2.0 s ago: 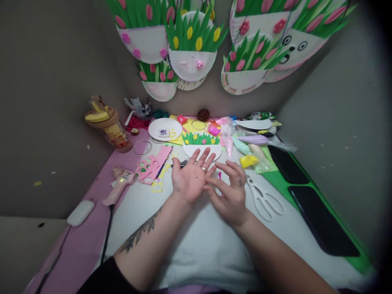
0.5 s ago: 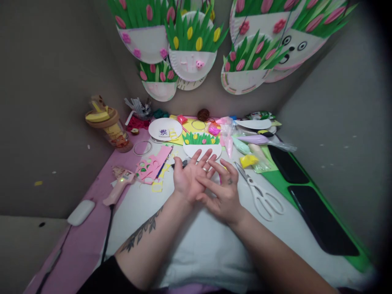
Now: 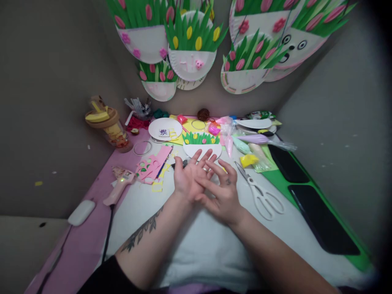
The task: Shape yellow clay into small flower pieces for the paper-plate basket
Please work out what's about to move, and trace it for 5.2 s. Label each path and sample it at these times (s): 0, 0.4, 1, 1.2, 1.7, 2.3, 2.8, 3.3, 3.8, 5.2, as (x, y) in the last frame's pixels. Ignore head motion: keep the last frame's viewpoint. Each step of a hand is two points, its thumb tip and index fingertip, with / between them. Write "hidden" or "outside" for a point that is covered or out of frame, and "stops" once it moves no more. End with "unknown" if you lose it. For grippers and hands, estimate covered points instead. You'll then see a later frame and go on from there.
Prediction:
right hand: (198, 196)/(197, 181) (196, 196)/(196, 180) (197, 195)/(195, 181) (198, 194)/(196, 182) (199, 190)/(197, 179) (196, 192)/(195, 178) (197, 192)/(196, 177) (198, 191)/(200, 178) (201, 187)/(200, 178) (212, 177)/(209, 176)

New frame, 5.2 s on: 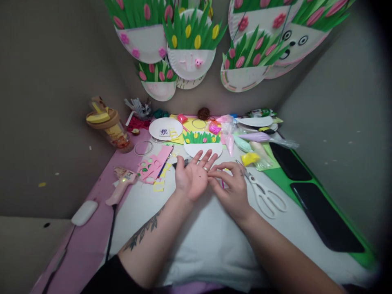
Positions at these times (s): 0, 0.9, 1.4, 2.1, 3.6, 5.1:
tiny black clay bead: (200, 176) (188, 170) (201, 177) hidden hidden hidden
left hand: (179, 154)/(200, 150) (166, 154)/(186, 145) (179, 158)/(200, 153) (178, 158)/(196, 152) (180, 159)/(195, 149) (207, 172)/(210, 163)
right hand: (213, 175)/(210, 175) (226, 178)/(227, 182) (212, 181)/(207, 179) (203, 183)/(199, 178) (206, 180)/(203, 177) (227, 166)/(224, 163)

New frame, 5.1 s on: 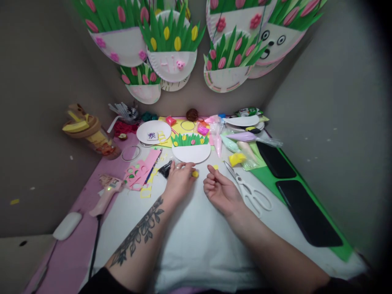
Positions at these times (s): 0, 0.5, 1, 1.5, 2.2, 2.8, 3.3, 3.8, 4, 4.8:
small yellow clay ball: (195, 174) (198, 169) (197, 167) (195, 167) (197, 165) stops
left hand: (194, 176)/(197, 167) (199, 173)/(195, 163) (200, 173)/(195, 163) (202, 173)/(194, 164) (200, 171)/(195, 159) stops

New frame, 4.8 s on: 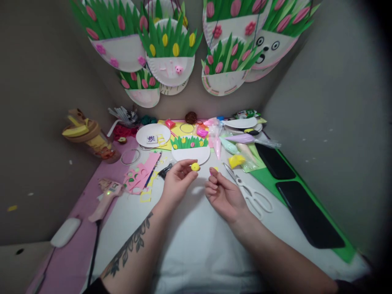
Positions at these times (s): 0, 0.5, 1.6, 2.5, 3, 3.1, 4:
small yellow clay ball: (195, 167) (196, 170) (189, 164) (187, 165) (188, 166) (189, 167) (197, 169)
left hand: (198, 172)/(195, 162) (200, 174)/(196, 164) (188, 164)/(186, 160) (185, 162)/(184, 161) (186, 163)/(186, 162) (187, 164)/(186, 162) (200, 172)/(197, 163)

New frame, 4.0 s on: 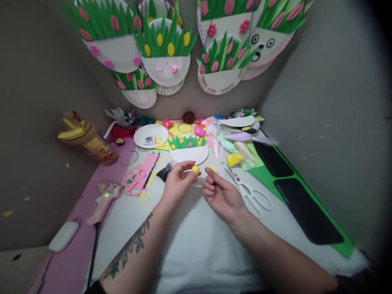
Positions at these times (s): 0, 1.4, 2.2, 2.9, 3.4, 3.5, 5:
small yellow clay ball: (195, 169) (196, 170) (196, 170) (203, 175) (200, 175) stops
right hand: (211, 173)/(207, 169) (208, 176)/(203, 170) (208, 175)/(204, 170) (207, 183)/(206, 171) stops

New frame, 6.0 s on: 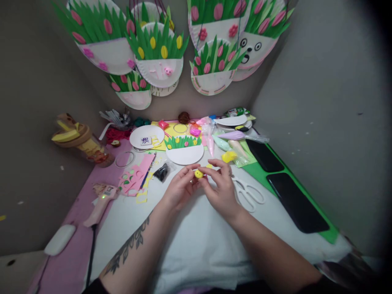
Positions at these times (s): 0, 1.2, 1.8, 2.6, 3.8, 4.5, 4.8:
small yellow clay ball: (198, 174) (198, 174) (198, 173) (203, 166) (197, 178) hidden hidden
right hand: (204, 177)/(199, 169) (203, 177)/(197, 169) (203, 177)/(199, 167) (204, 172)/(201, 165) (199, 176)/(196, 176) stops

